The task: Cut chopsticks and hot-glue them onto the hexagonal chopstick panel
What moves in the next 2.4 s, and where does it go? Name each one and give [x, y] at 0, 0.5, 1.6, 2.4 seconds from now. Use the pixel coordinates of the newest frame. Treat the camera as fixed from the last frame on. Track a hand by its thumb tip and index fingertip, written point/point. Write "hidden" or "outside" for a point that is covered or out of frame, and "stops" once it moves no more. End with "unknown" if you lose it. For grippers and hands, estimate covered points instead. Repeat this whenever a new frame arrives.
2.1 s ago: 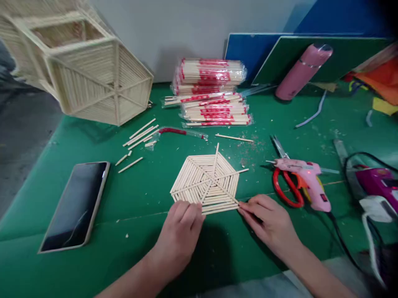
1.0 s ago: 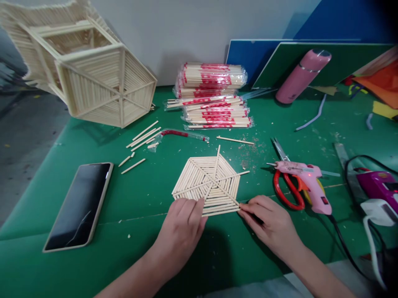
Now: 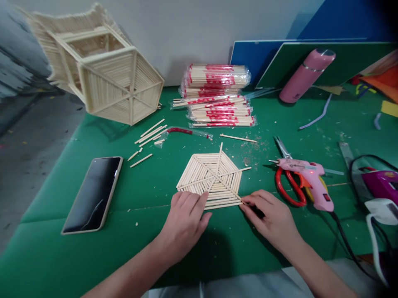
pink hot glue gun: [310, 175] [310, 175] [305, 169] [331, 153]
left hand: [208, 211]/[210, 196] [196, 217]/[196, 209] [202, 212]/[206, 212] [201, 212]/[205, 213]
right hand: [245, 207]/[241, 202] [244, 207]/[240, 201] [307, 191]/[314, 182] [329, 164]/[341, 159]

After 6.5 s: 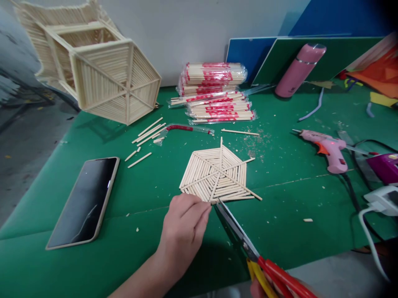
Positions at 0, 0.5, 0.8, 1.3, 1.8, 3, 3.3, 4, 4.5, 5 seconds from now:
scissors with red and yellow handles: hidden hidden hidden [247, 169] hidden [257, 194] [258, 195] [258, 197] [259, 203] [260, 205]
wooden chopstick piece: [235, 199] [235, 198] [229, 197] [243, 212] [237, 173] hidden hidden hidden hidden hidden
left hand: [206, 209]/[211, 208] [209, 203]/[215, 200] [204, 194]/[207, 200] [226, 185]/[227, 195] [239, 174]/[241, 189] [220, 181]/[220, 202] [220, 183]/[221, 202] [221, 185]/[226, 201] [220, 189]/[224, 205] [222, 191]/[231, 201]

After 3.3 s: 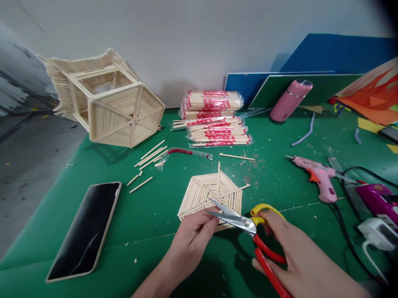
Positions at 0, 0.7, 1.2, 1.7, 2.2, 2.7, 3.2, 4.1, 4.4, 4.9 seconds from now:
scissors with red and yellow handles: [253, 228] [254, 231] [255, 236] [255, 238] [259, 244] [258, 239] [259, 242] [258, 245] [257, 245] [259, 248]
left hand: [217, 219]/[219, 240] [219, 221]/[223, 238] [218, 225]/[221, 242] [219, 227]/[227, 237] [226, 234]/[235, 246] [222, 233]/[230, 248] [224, 237]/[232, 252] [225, 239]/[237, 253] [224, 239]/[237, 250] [226, 241]/[233, 257]
right hand: [255, 254]/[254, 224] [256, 259]/[255, 227] [258, 256]/[256, 239] [256, 257]/[257, 239] [266, 262]/[260, 241] [255, 261]/[260, 234] [259, 270]/[263, 243] [256, 279]/[254, 239] [254, 278]/[249, 241] [258, 271]/[257, 253]

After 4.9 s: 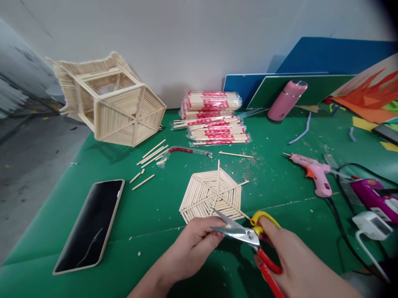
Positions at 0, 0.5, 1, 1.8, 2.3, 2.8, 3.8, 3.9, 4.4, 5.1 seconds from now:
pink hot glue gun: [316, 169] [316, 169] [316, 169] [316, 169] [316, 169] [316, 169] [316, 169] [316, 169] [315, 168] [302, 183]
scissors with red and yellow handles: [257, 240] [258, 246] [256, 237] [259, 244] [280, 209] [276, 185] stops
wooden chopstick piece: hidden hidden hidden hidden [229, 226] [213, 223] [242, 251] [238, 263] [233, 251] [233, 254]
left hand: [225, 231]/[232, 245] [232, 249]/[215, 263] [229, 228]/[236, 243] [232, 238]/[233, 255] [228, 226]/[236, 238] [212, 207]/[212, 204] [217, 246]/[223, 247] [215, 257]/[221, 253] [212, 257]/[220, 248] [211, 260]/[218, 251]
right hand: [256, 259]/[255, 243] [261, 266]/[257, 246] [252, 258]/[257, 234] [260, 262]/[260, 249] [269, 217]/[276, 209] [281, 211]/[279, 197] [290, 196]/[287, 188] [311, 184]/[316, 177] [314, 183]/[324, 176] [305, 205]/[301, 193]

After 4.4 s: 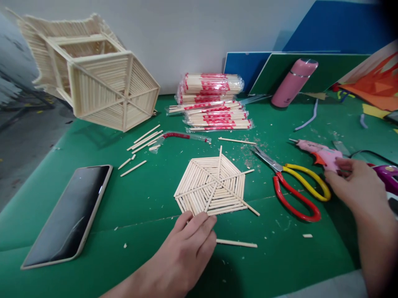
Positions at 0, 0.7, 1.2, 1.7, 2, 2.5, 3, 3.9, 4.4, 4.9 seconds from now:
pink hot glue gun: [325, 155] [314, 167] [283, 225] [273, 228] [283, 228] [277, 225] [282, 225] [295, 222] [300, 219] [296, 223]
wooden chopstick piece: [234, 243] [233, 246] [229, 243] [226, 240] stops
left hand: [209, 249]/[219, 240] [207, 253]/[216, 243] [207, 251]/[212, 241] [206, 246]/[211, 242] [205, 248]/[213, 240] [206, 245]/[213, 237] [205, 246]/[212, 238] stops
right hand: [324, 171]/[334, 163] [317, 191]/[311, 179] [285, 259]/[268, 226] [273, 253]/[259, 232] [282, 259]/[270, 235] [282, 261]/[268, 234] [290, 263]/[278, 239] [303, 262]/[288, 234] [304, 259]/[293, 231] [305, 262]/[290, 231]

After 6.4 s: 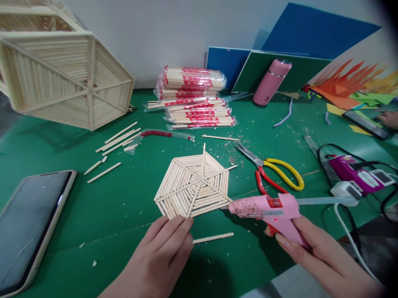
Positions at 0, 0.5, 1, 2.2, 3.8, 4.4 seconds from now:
pink hot glue gun: [275, 212] [289, 212] [289, 207] hidden hidden [265, 189]
right hand: [282, 244]/[272, 221] [296, 248]/[290, 222] [296, 244]/[287, 214] unknown

